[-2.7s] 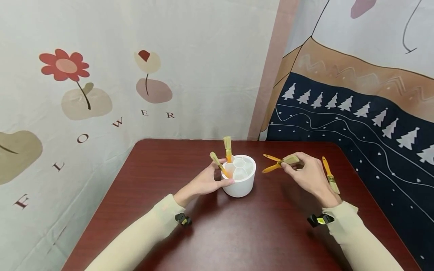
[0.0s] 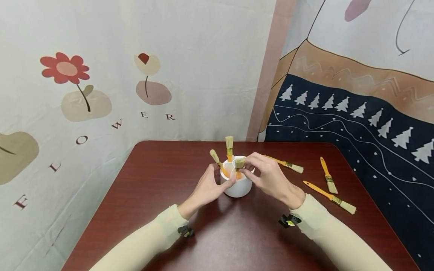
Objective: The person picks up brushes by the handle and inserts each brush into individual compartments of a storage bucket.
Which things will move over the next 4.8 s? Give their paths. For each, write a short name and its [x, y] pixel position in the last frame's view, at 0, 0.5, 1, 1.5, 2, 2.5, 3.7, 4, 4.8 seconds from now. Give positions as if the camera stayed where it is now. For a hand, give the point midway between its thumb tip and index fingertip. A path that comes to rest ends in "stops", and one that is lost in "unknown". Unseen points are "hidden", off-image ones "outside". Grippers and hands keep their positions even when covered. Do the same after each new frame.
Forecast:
orange-handled paintbrush: [239, 168] [237, 172] [233, 173] [229, 172] [223, 166] stops
right hand: [235, 171] [233, 175] [230, 178] [233, 178] [248, 173] [263, 166] [282, 162] stops

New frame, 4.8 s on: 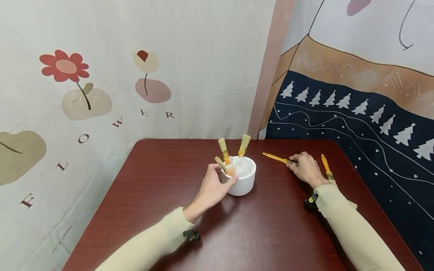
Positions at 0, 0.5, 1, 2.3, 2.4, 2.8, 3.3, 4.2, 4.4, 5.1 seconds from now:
orange-handled paintbrush: [283, 160] [283, 160] [284, 161] [289, 162] [289, 162] [286, 160] [284, 160] [270, 154] [263, 155] [247, 163]
right hand: [283, 162] [284, 163] [284, 164] [285, 162] [285, 162] [283, 160] [281, 160] [267, 157] [260, 157] [243, 166]

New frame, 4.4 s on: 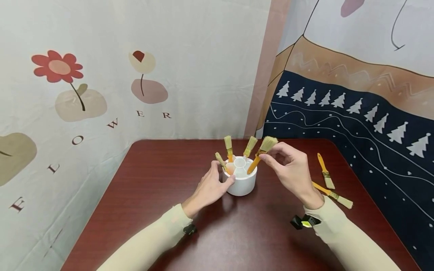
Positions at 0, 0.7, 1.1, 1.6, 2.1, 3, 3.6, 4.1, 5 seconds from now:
orange-handled paintbrush: [262, 154] [244, 163] [237, 167] [236, 171] [234, 173] [230, 169] stops
right hand: [257, 157] [241, 166] [236, 171] [235, 176] [237, 176] [269, 167] [283, 168] [303, 179] [322, 194]

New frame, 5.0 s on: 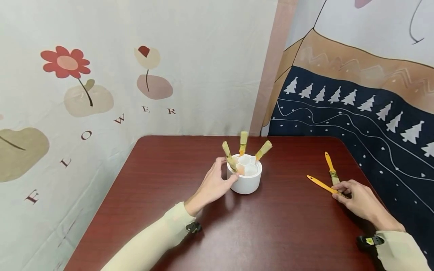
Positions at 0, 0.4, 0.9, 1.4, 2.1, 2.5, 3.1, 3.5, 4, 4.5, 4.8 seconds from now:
orange-handled paintbrush: [332, 190] [332, 191] [325, 185] [313, 182] [297, 180] [294, 177] [285, 173] [280, 167] [269, 164] [259, 162] [252, 163]
right hand: [329, 194] [327, 194] [319, 188] [306, 182] [290, 180] [288, 177] [278, 171] [271, 166] [262, 166] [252, 166] [247, 166]

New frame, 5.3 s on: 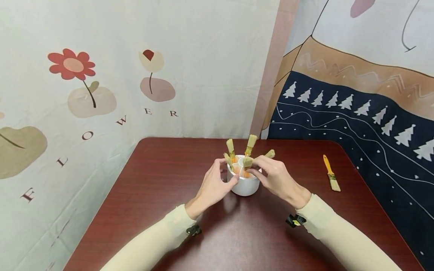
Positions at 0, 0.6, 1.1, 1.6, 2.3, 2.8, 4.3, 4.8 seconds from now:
orange-handled paintbrush: [248, 165] [244, 171] [242, 172] [232, 167] stops
orange-handled paintbrush: [331, 173] [331, 173] [331, 173] [331, 173] [331, 173] hidden [327, 168] [325, 167]
right hand: [242, 171] [240, 178] [241, 178] [251, 173] [284, 156] [302, 155] [327, 174] [322, 170]

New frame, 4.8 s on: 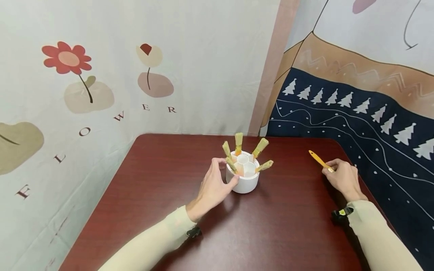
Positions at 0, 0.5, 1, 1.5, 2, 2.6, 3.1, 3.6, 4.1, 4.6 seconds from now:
orange-handled paintbrush: [325, 165] [317, 163] [308, 169] [296, 174] [287, 174] [274, 172] [270, 170] [262, 168] [253, 172] [248, 177]
right hand: [321, 168] [313, 164] [302, 170] [286, 176] [278, 179] [267, 177] [263, 175] [255, 173] [246, 175] [243, 179]

